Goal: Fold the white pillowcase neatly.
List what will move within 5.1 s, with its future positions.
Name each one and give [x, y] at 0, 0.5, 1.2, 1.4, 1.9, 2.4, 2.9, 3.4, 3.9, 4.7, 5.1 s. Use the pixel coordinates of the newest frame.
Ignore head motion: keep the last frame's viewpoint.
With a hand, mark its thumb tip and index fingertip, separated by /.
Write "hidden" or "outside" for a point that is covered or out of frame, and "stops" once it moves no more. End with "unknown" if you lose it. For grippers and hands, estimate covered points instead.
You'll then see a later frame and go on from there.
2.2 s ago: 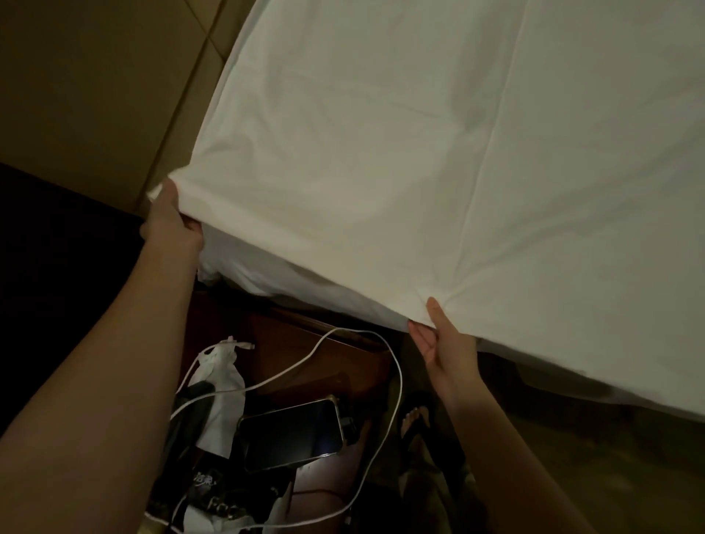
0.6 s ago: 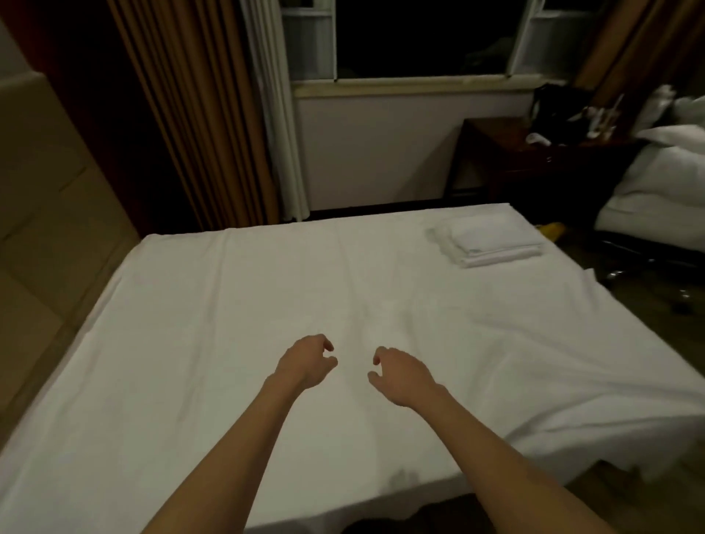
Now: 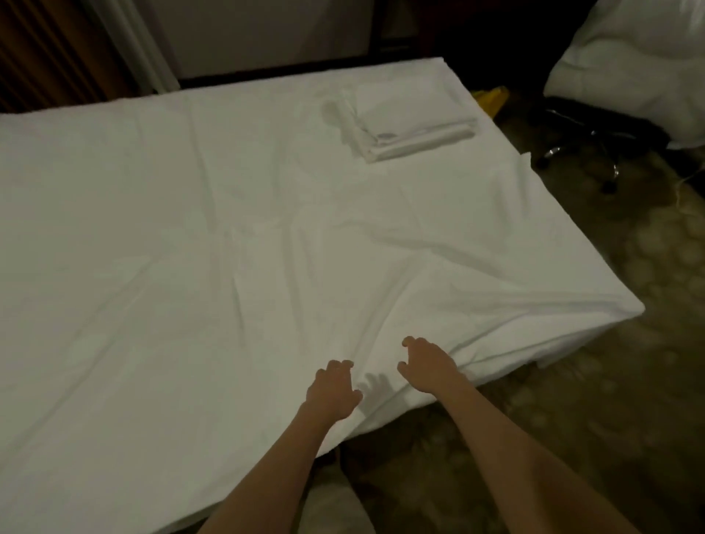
large white duvet cover: [264, 253] [264, 253] [330, 270] [325, 272] [332, 262] [327, 258] [327, 258] [327, 258] [351, 260] [397, 241] [420, 245]
left hand: [360, 387]/[349, 358] [405, 378]/[376, 366] [368, 422]/[362, 420] [360, 416]/[349, 420] [351, 413]/[344, 412] [353, 409]/[349, 421] [373, 289]/[353, 276] [340, 238]/[323, 219] [318, 207]/[310, 209] [430, 179]/[424, 173] [444, 171]/[438, 176]
right hand: [401, 358]/[405, 343] [432, 350]/[424, 342] [523, 332]/[524, 336] [550, 312]/[549, 317] [565, 311]/[559, 315] [531, 331]/[539, 344] [442, 272]/[434, 258] [426, 202]/[420, 174] [445, 180]/[453, 178] [495, 169]/[490, 165] [496, 167]/[493, 159]

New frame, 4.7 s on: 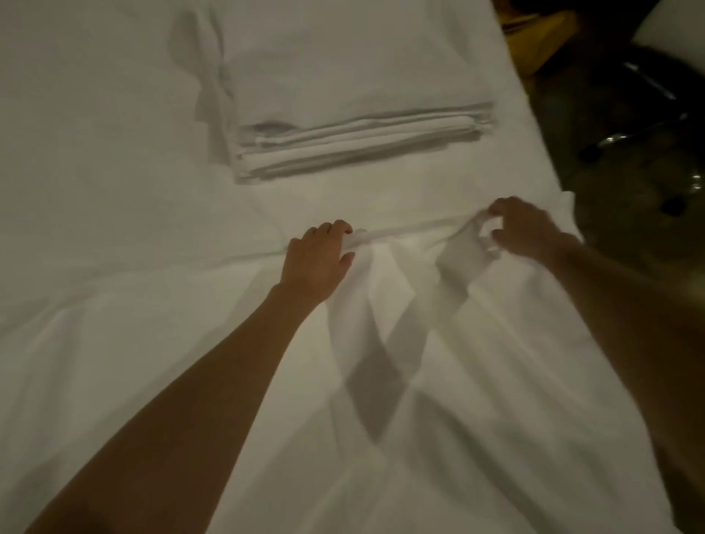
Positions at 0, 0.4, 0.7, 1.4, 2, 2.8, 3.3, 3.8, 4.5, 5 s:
large white duvet cover: [308, 308] [350, 316] [349, 313] [312, 307] [284, 376] [320, 378] [324, 393] [315, 402] [300, 392] [113, 253]
left hand: [352, 245]/[347, 224] [392, 224]/[380, 229] [388, 207]/[377, 225] [402, 399]/[392, 352] outside outside outside outside outside outside
right hand: [499, 228]/[493, 212] [503, 220]/[503, 198] [540, 182]/[537, 183] [448, 345]/[451, 313] outside [653, 505]/[661, 489] [684, 530]/[674, 524] outside [690, 519]/outside outside

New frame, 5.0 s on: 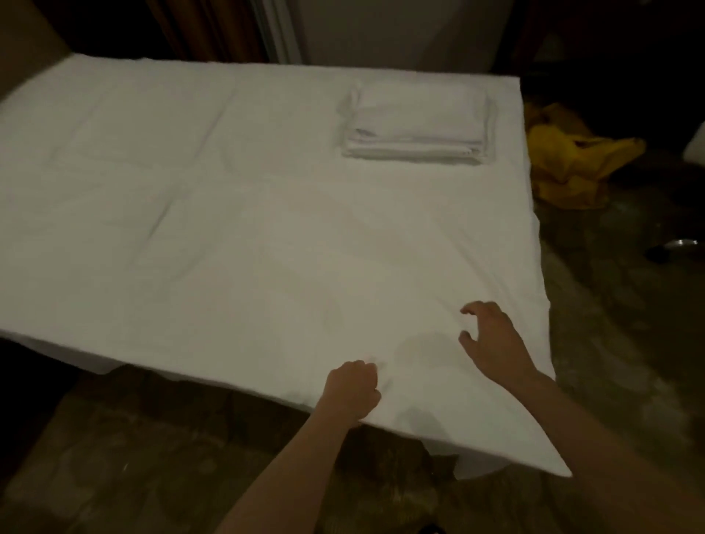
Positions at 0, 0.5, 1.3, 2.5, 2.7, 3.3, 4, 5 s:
large white duvet cover: [275, 220] [275, 220] [275, 220] [161, 167] [149, 159] [111, 159] [117, 161] [277, 198]
left hand: [374, 381]/[371, 376] [107, 315]/[115, 304] [134, 232]/[141, 228] [164, 179]/[161, 164] [147, 189]/[148, 175] [117, 162]/[121, 163] [142, 209]/[142, 197] [304, 361]/[317, 328]
right hand: [461, 332]/[462, 312] [238, 323]/[255, 302] [206, 241]/[220, 229] [221, 178]/[223, 167] [176, 184]/[185, 175] [128, 184]/[140, 171] [161, 208]/[173, 195] [338, 289]/[351, 266]

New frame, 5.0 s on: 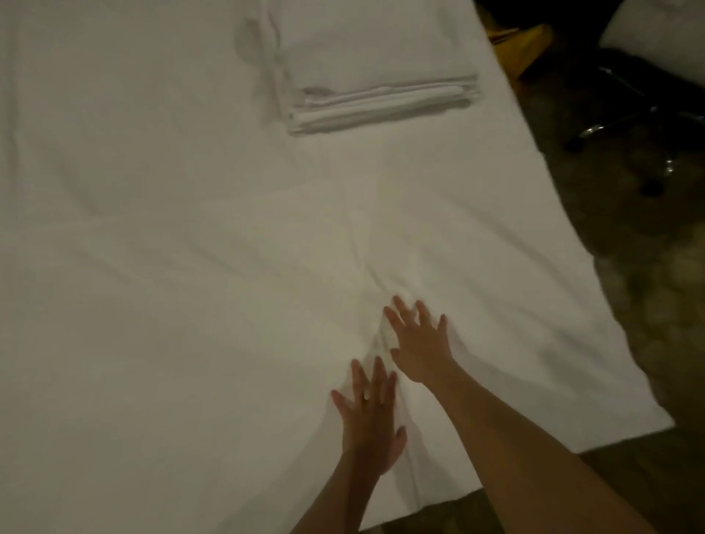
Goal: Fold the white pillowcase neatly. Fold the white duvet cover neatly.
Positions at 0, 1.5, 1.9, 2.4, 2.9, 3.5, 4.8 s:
large white duvet cover: [264, 264] [513, 242] [513, 242] [513, 242] [547, 245] [586, 235] [610, 204]
left hand: [403, 463]/[380, 399] [555, 240]/[527, 228] [592, 298]/[556, 293] [601, 360]/[578, 364] [634, 408]/[628, 422] [692, 428]/[673, 447] [700, 417]/[692, 425]
right hand: [390, 344]/[388, 304] [574, 255]/[549, 242] [567, 198]/[539, 188] [561, 231]/[538, 223] [549, 203]/[534, 203] [592, 230]/[579, 244] [587, 182]/[576, 184]

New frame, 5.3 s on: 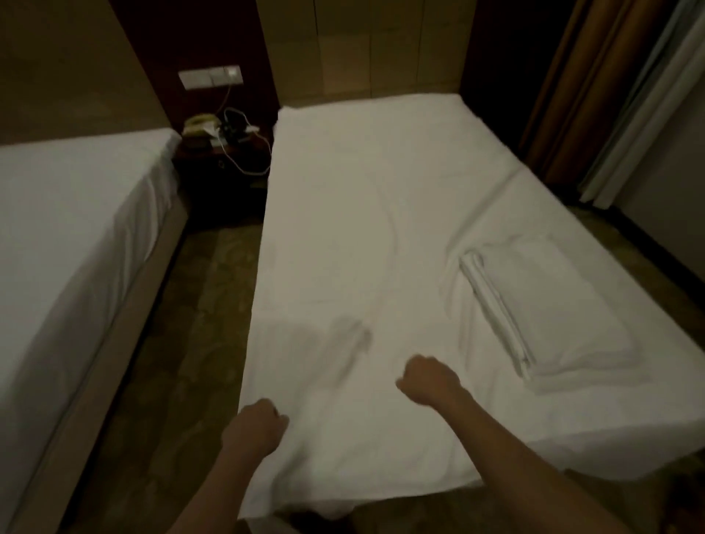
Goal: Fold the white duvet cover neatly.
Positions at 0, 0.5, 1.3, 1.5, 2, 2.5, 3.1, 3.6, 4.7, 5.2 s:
stack of folded white linens: [549, 308] [549, 308] [549, 308] [549, 308] [549, 308] [540, 307] [547, 303] [476, 281] [375, 351] [371, 345]
left hand: [284, 411]/[272, 414] [399, 262]/[383, 253] [665, 271]/[638, 266] [678, 257]/[650, 256] [570, 223]/[549, 223] [512, 288]/[480, 297] [521, 291]/[502, 297] [443, 263]/[428, 260] [352, 365]/[322, 388] [357, 414]/[338, 430]
right hand: [398, 377]/[408, 372] [450, 279]/[466, 259] outside outside [618, 258]/[616, 257] [565, 279]/[577, 284] [567, 279]/[561, 287] [499, 252]/[500, 256] [411, 358]/[426, 361] [439, 392]/[447, 406]

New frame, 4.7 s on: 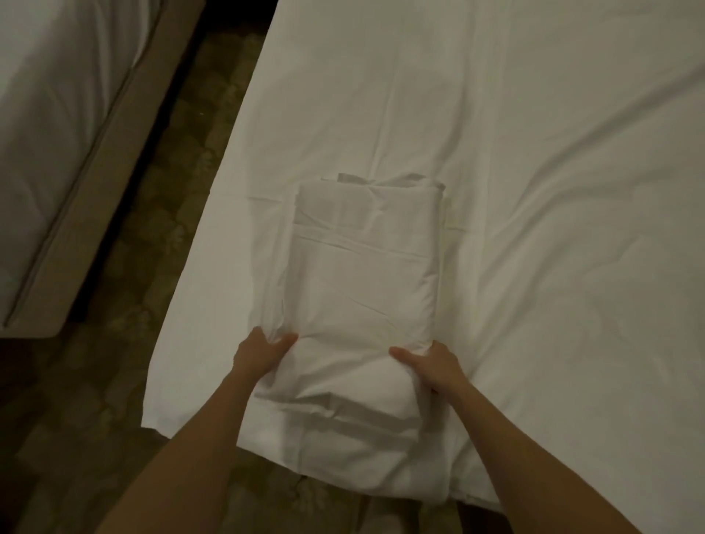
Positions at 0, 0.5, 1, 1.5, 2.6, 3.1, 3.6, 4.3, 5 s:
large white duvet cover: [485, 187] [485, 187] [485, 187] [485, 187] [485, 187] [485, 187] [485, 187] [485, 187] [540, 288]
stack of folded white linens: [355, 303] [350, 295] [380, 292] [380, 292] [380, 292] [380, 292] [380, 292] [380, 292] hidden
left hand: [301, 329]/[265, 332] [284, 396]/[259, 399] [647, 384]/[588, 364] outside unknown
right hand: [389, 348]/[415, 346] [401, 419]/[408, 433] outside outside outside outside outside outside outside

